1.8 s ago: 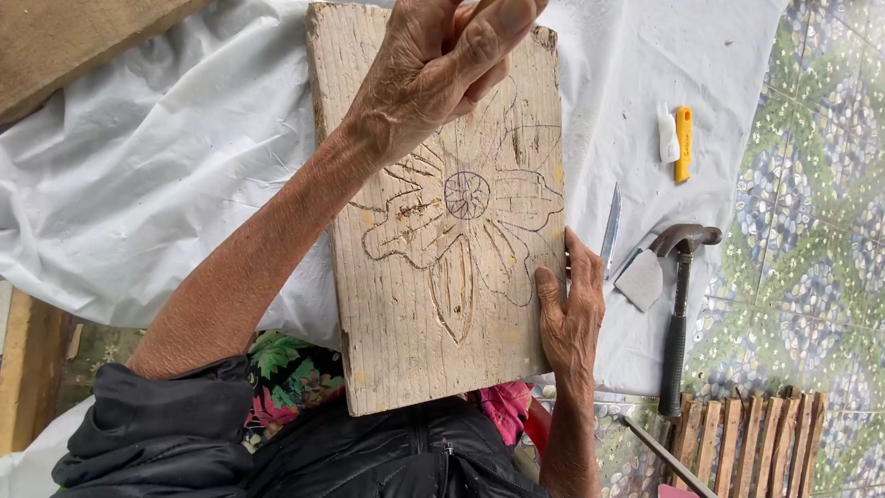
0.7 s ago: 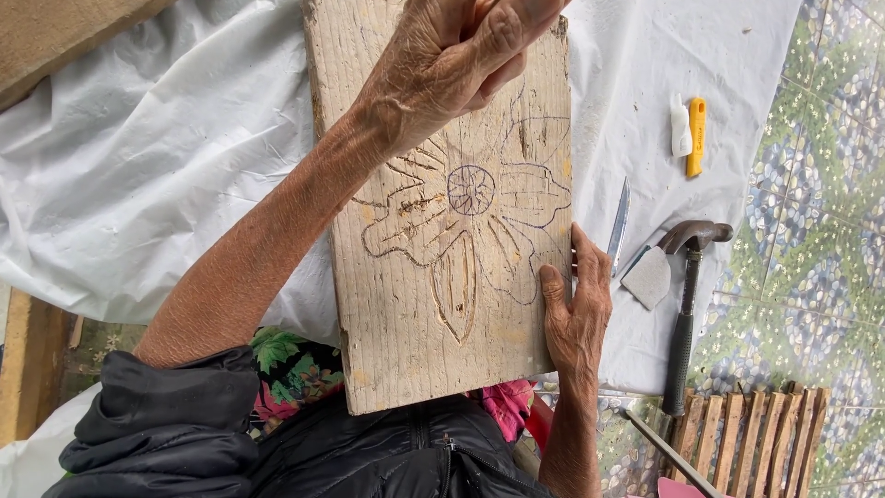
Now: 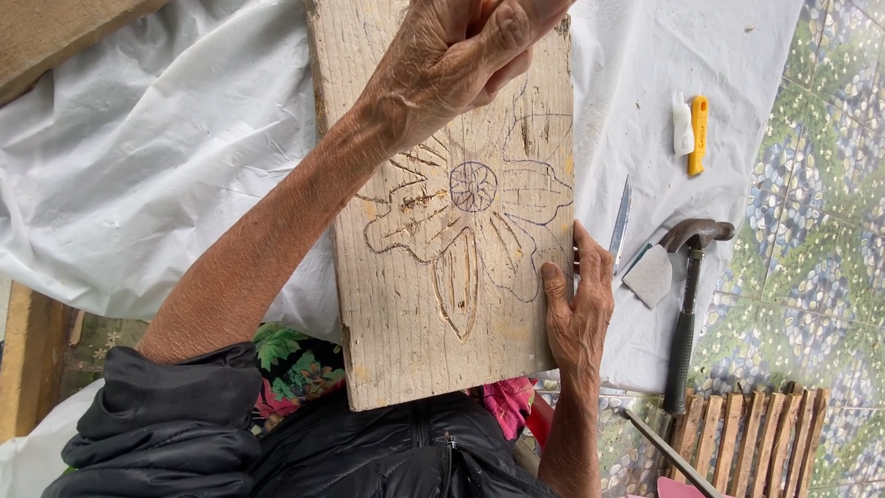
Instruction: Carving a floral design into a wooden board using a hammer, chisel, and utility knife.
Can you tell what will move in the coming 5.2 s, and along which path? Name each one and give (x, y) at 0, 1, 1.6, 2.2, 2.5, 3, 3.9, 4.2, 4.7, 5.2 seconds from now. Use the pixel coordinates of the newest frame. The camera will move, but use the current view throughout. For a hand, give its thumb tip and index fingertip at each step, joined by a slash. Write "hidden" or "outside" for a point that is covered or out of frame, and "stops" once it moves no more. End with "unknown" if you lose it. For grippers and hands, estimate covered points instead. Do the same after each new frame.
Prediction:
wooden-handled chisel: (484, 12) (508, 27) (530, 77) (526, 123) (517, 138) (524, 144) (516, 149) (523, 158) stops
claw hammer with black grip: (689, 303) (689, 303) (689, 303) (697, 286) (719, 304) (745, 254) (623, 258) (600, 271) (573, 270) (572, 267)
left hand: (529, 4)/(545, 32) (565, 43)/(575, 18) (582, 84)/(590, 7) (578, 134)/(573, 108) (588, 146)/(568, 112) (587, 132)/(564, 119) (586, 178)/(557, 144) (595, 169)/(581, 143) (584, 169)/(577, 146) (588, 165)/(576, 138)
right hand: (551, 264)/(579, 225) (551, 264)/(578, 226) (687, 302)/(715, 284) (693, 302)/(700, 286) (712, 299)/(727, 289) (736, 259)/(756, 227) (626, 250)/(619, 220) (594, 266)/(611, 238) (559, 265)/(567, 237) (559, 265)/(569, 237)

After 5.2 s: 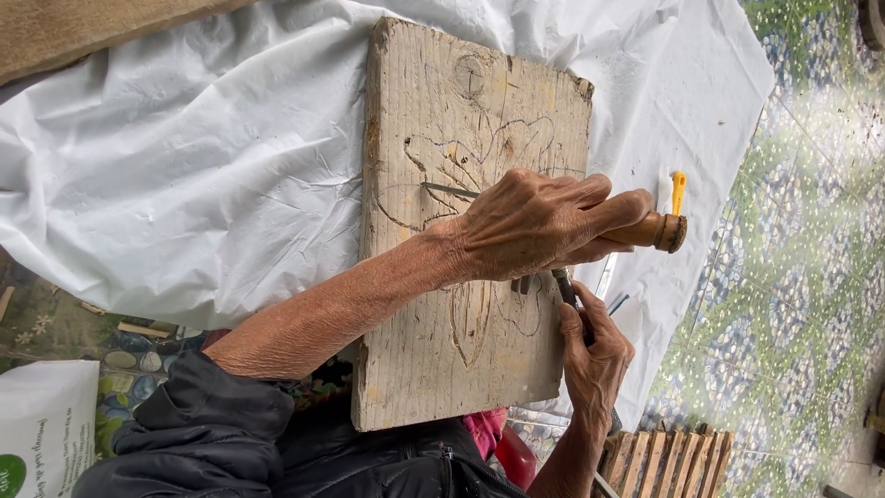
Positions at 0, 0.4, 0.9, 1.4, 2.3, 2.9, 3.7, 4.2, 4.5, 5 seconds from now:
wooden-handled chisel: (567, 213) (565, 209) (565, 205) (564, 200) (558, 186) (554, 186) (552, 186) (550, 186) (554, 193) (555, 183)
claw hammer with black grip: (577, 311) (599, 315) (654, 303) (662, 302) (668, 286) (664, 285) (724, 288) (661, 277) (639, 281) (743, 288)
left hand: (626, 231)/(629, 209) (627, 224)/(617, 206) (622, 215)/(606, 199) (622, 207)/(602, 194) (610, 192)/(601, 175) (604, 186)/(594, 174) (611, 186)/(588, 181) (613, 189)/(591, 173) (612, 209)/(600, 186) (612, 181)/(589, 176)
right hand: (565, 308)/(576, 283) (604, 313)/(611, 287) (649, 305)/(644, 273) (669, 292)/(665, 261) (678, 278)/(676, 248) (673, 279)/(669, 249) (721, 291)/(715, 263) (662, 260)/(658, 229) (644, 266)/(634, 243) (756, 287)/(758, 250)

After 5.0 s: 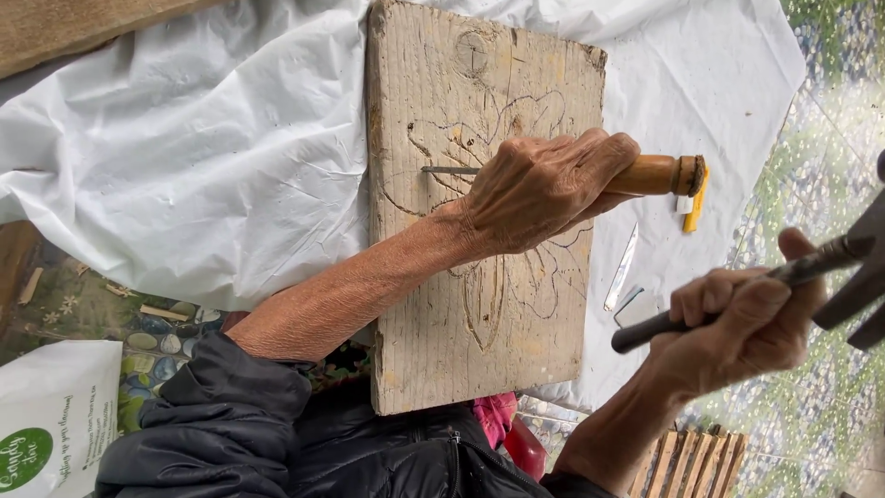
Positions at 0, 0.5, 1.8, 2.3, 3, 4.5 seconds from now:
wooden-handled chisel: (574, 173) (573, 168) (570, 164) (571, 163) (569, 162) (232, 113)
claw hammer with black grip: (767, 284) (710, 247) (703, 246) (721, 239) (685, 258) (578, 280)
left hand: (633, 172)/(609, 166) (638, 172)/(604, 160) (636, 167)/(605, 154) (634, 162)/(605, 149) (629, 168)/(600, 157) (285, 116)/(273, 86)
right hand: (781, 283)/(785, 245) (712, 245)/(716, 220) (707, 231)/(690, 207) (696, 250)/(675, 266) (688, 256)/(679, 227) (558, 270)/(579, 243)

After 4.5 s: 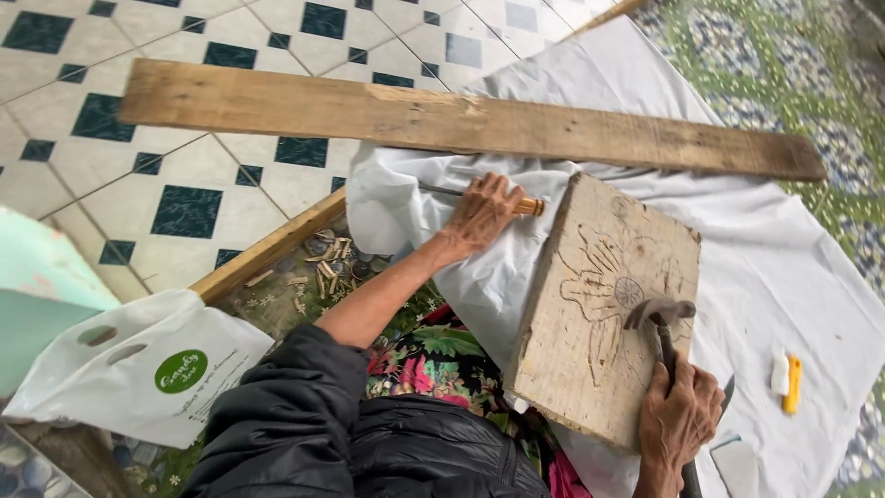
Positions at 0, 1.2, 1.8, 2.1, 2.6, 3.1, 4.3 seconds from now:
wooden-handled chisel: (487, 199) (490, 192) (475, 185) stops

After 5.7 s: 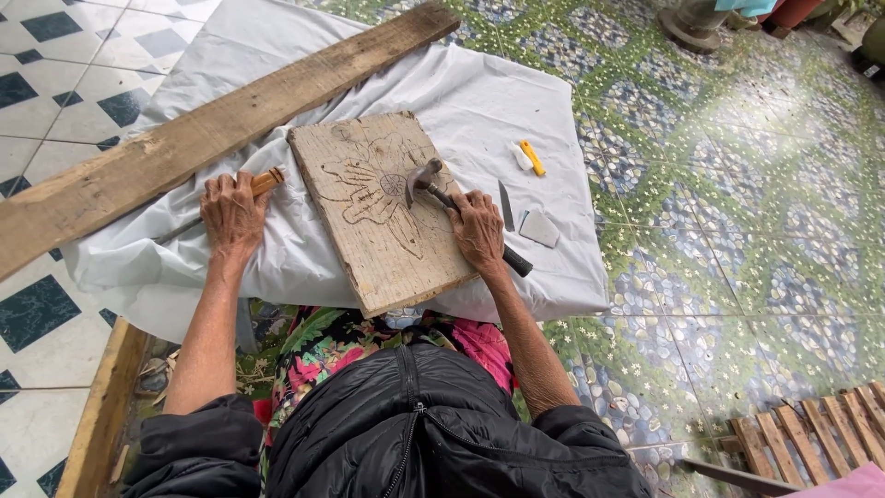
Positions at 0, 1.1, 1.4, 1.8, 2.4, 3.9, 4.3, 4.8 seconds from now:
left hand: (271, 191)/(249, 188) (271, 191)/(248, 187) (281, 198)/(252, 191) (304, 288)/(282, 294) (288, 391)/(286, 379) (409, 386)/(442, 395) (372, 332)/(405, 333) (401, 361)/(431, 352)
right hand: (448, 209)/(449, 200) (448, 209)/(449, 200) (449, 210)/(449, 201) (485, 316)/(481, 314) (464, 374)/(471, 364) (467, 220)/(468, 204) (468, 218)/(466, 202) (458, 217)/(455, 203)

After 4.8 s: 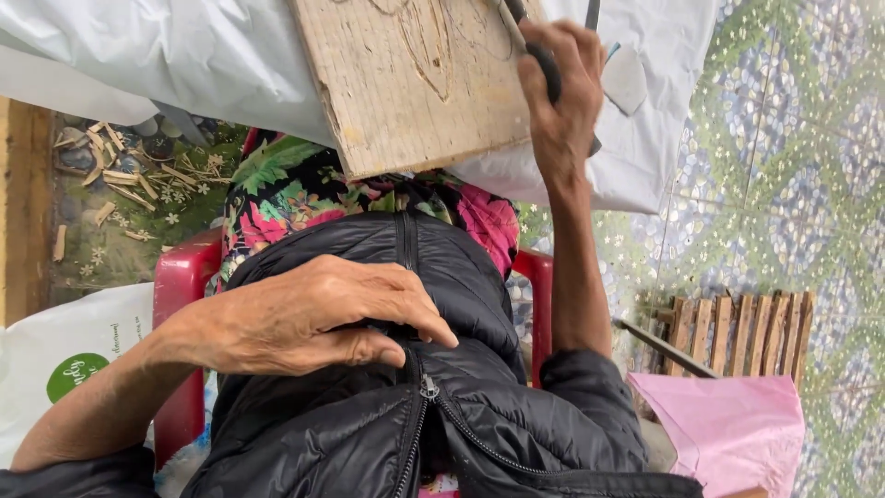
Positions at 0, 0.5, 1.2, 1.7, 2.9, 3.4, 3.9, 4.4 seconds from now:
left hand: (407, 359)/(454, 343) (411, 378)/(448, 369) (402, 371)/(433, 372) (416, 379)/(439, 383) (420, 371)/(459, 369) (404, 374)/(454, 352) (427, 356)/(455, 367) (417, 342)/(430, 356)
right hand: (524, 60)/(527, 30) (511, 364)/(419, 404) (440, 388)/(404, 386) (451, 359)/(407, 377) (438, 344)/(409, 356) (461, 326)/(411, 345) (432, 358)/(427, 355) (433, 384)/(441, 395)

